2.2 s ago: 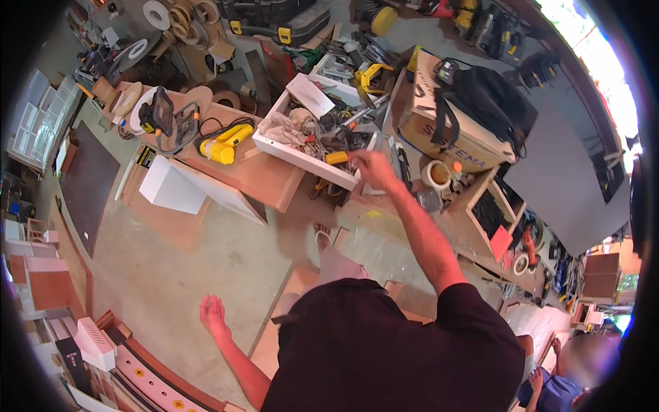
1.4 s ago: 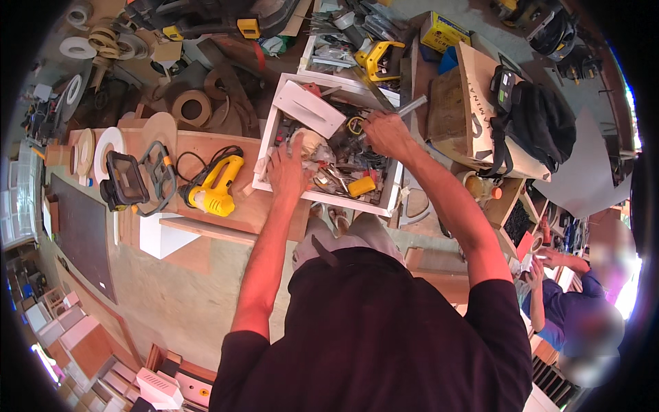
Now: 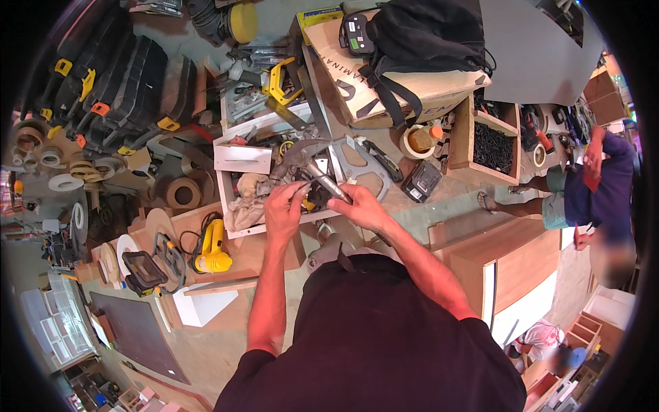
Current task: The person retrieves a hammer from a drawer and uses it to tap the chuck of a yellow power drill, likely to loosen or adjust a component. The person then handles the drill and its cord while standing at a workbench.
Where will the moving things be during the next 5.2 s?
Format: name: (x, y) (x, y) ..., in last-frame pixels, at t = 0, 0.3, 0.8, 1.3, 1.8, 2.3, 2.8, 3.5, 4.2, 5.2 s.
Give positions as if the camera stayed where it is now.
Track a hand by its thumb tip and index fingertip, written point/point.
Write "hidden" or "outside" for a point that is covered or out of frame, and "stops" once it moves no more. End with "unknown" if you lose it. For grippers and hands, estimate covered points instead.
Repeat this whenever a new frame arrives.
steel claw hammer: (321, 177) (322, 166) (321, 183) (340, 172) (461, 234) (504, 280) (555, 217) (581, 199) (594, 186) (597, 137)
thin metal nail: (308, 183) (294, 161) (304, 152) (259, 122) hidden hidden hidden hidden hidden hidden
left hand: (304, 190)/(303, 185) (295, 167)/(290, 165) (293, 156)/(300, 148) (240, 130)/(251, 117) (430, 183)/(432, 169) (530, 245)/(529, 236) (570, 191)/(564, 191) (592, 172)/(590, 170) (583, 132)/(582, 129) (587, 119)/(584, 119)
right hand: (330, 204)/(337, 203) (329, 191)/(334, 191) (325, 194)/(327, 188) (351, 201)/(353, 195) (455, 251)/(452, 255) (500, 276)/(505, 272) (554, 216)/(554, 221) (580, 201)/(581, 207) (593, 185)/(592, 189) (598, 142)/(598, 147)

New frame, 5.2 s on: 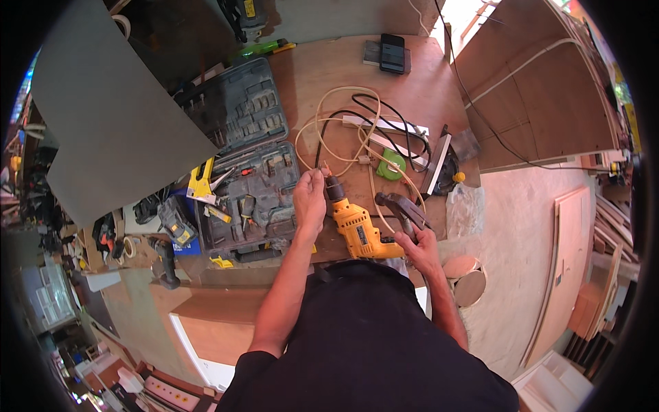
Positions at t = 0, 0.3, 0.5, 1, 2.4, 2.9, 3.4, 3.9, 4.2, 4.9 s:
steel claw hammer: (404, 216) (408, 206) (404, 197) (396, 185) (367, 174) (362, 173) (366, 183) (358, 187) (363, 186) (367, 167)
left hand: (321, 171)/(328, 170) (328, 171)/(334, 166) (329, 171)/(336, 165) (324, 175)/(337, 179) (341, 188)/(348, 190) (339, 185)/(349, 188) (345, 190)/(350, 192) (350, 195)/(351, 194) (351, 197)/(351, 194) (333, 196)/(330, 184)
right hand: (396, 234)/(401, 244) (403, 227)/(413, 237) (401, 216)/(413, 225) (394, 205)/(409, 211) (379, 199)/(369, 169) (379, 196)/(368, 169) (380, 204)/(355, 171) (389, 206)/(363, 176) (387, 206)/(364, 175) (357, 201)/(373, 182)

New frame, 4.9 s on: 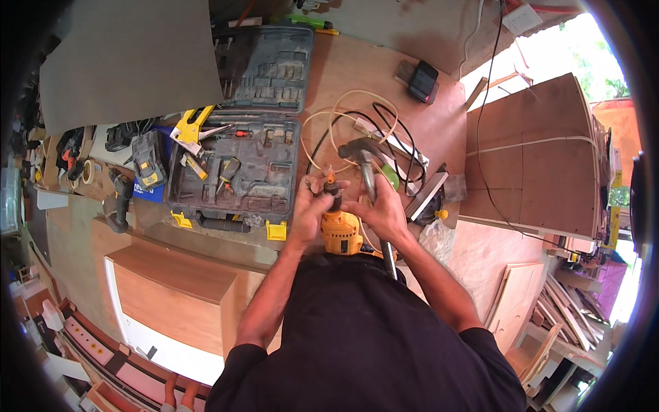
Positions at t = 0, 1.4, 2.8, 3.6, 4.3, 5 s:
steel claw hammer: (368, 175) (363, 171) (329, 190) (368, 173) (370, 194) (356, 206)
drill bit with orange tape collar: (331, 174) (332, 172) hidden (336, 169) (329, 167) (289, 136)
left hand: (327, 191)/(327, 178) (312, 180)/(322, 192) (348, 191)/(350, 188) (343, 189)/(341, 182) (352, 191)/(325, 181) (342, 192)/(323, 186)
right hand: (347, 204)/(368, 191) (334, 206)/(351, 182) (385, 204)/(369, 165) (391, 196)/(392, 174) (365, 193)/(363, 212) (287, 134)/(296, 138)

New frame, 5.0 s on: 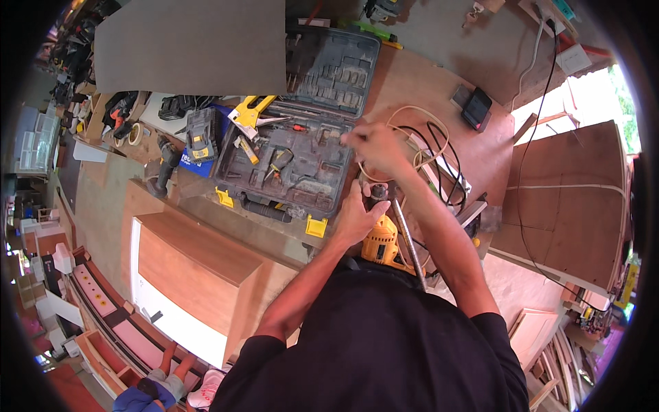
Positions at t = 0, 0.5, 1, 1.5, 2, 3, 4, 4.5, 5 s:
drill bit with orange tape collar: (345, 139) (297, 192) stops
drill bit with red tape flag: hidden hidden hidden hidden (396, 185) (382, 177) (369, 159) (373, 167) (378, 176)
left hand: (385, 202)/(368, 193) (377, 207)/(366, 197) (380, 210)/(364, 201) (381, 213)/(365, 207) (385, 217)/(367, 208) (393, 223)/(375, 203) (381, 225)/(369, 200) (379, 223)/(361, 214) (373, 220)/(363, 209)
right hand: (344, 136)/(351, 142) (422, 178)/(422, 182) (428, 227)/(428, 221) (430, 223)/(433, 225) (409, 177)/(416, 167) (383, 181)/(383, 166) (388, 202)/(374, 203) (372, 161)/(372, 157) (377, 178)/(374, 176)

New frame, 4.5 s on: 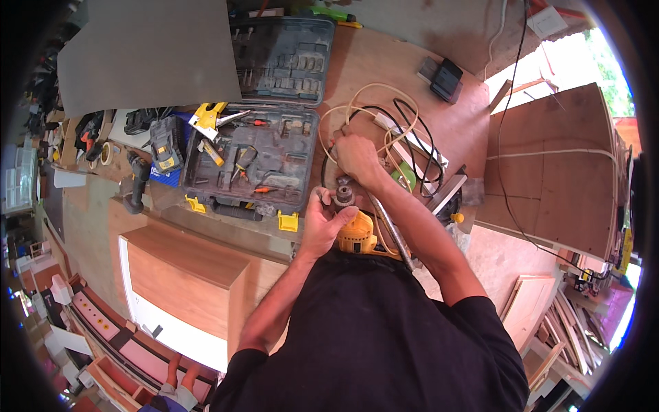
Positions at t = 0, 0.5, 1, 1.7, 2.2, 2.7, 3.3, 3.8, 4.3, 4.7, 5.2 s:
drill bit with red tape flag: (338, 153) (344, 162) (345, 160) (342, 162) (340, 162) (340, 166) (342, 169) stops
right hand: (339, 146)/(339, 142) (342, 164)/(339, 162) (343, 167)/(340, 161) (342, 173)/(342, 167) (339, 172)/(342, 169) (339, 177)/(341, 172) (343, 177)/(344, 175) (343, 177)/(344, 175) (343, 177)/(342, 172) (336, 197)/(348, 185) (338, 200)/(348, 190)

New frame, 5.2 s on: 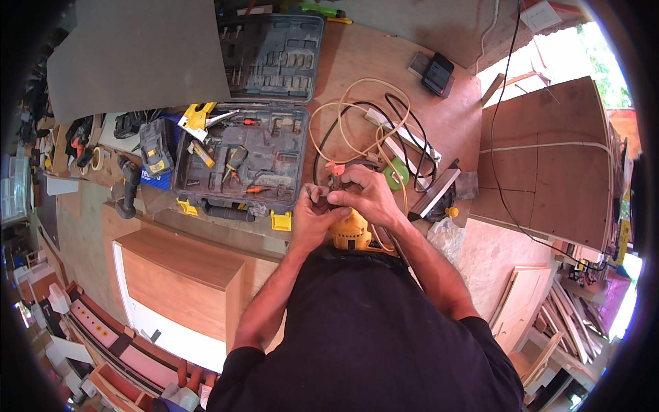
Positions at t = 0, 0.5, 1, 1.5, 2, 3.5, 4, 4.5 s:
steel claw hammer: (381, 219) (381, 219) (381, 219) (381, 219) (381, 219) (410, 187) (408, 194) (413, 198)
drill bit with red tape flag: (336, 171) (341, 217) (341, 221) (341, 217) (347, 199) (336, 159) (340, 169) (338, 172)
left hand: (346, 211)/(320, 199) (349, 243)/(322, 217) (350, 244)/(327, 219) (350, 243)/(331, 216) (351, 228)/(325, 206) (350, 185)/(346, 192) (358, 197)/(353, 200) (358, 201)/(352, 201)
right hand: (331, 198)/(341, 188) (355, 226)/(349, 204) (348, 226)/(342, 212) (352, 221)/(345, 209) (361, 201)/(355, 185) (406, 219)/(403, 216) (421, 229)/(423, 189) (423, 238)/(428, 198)

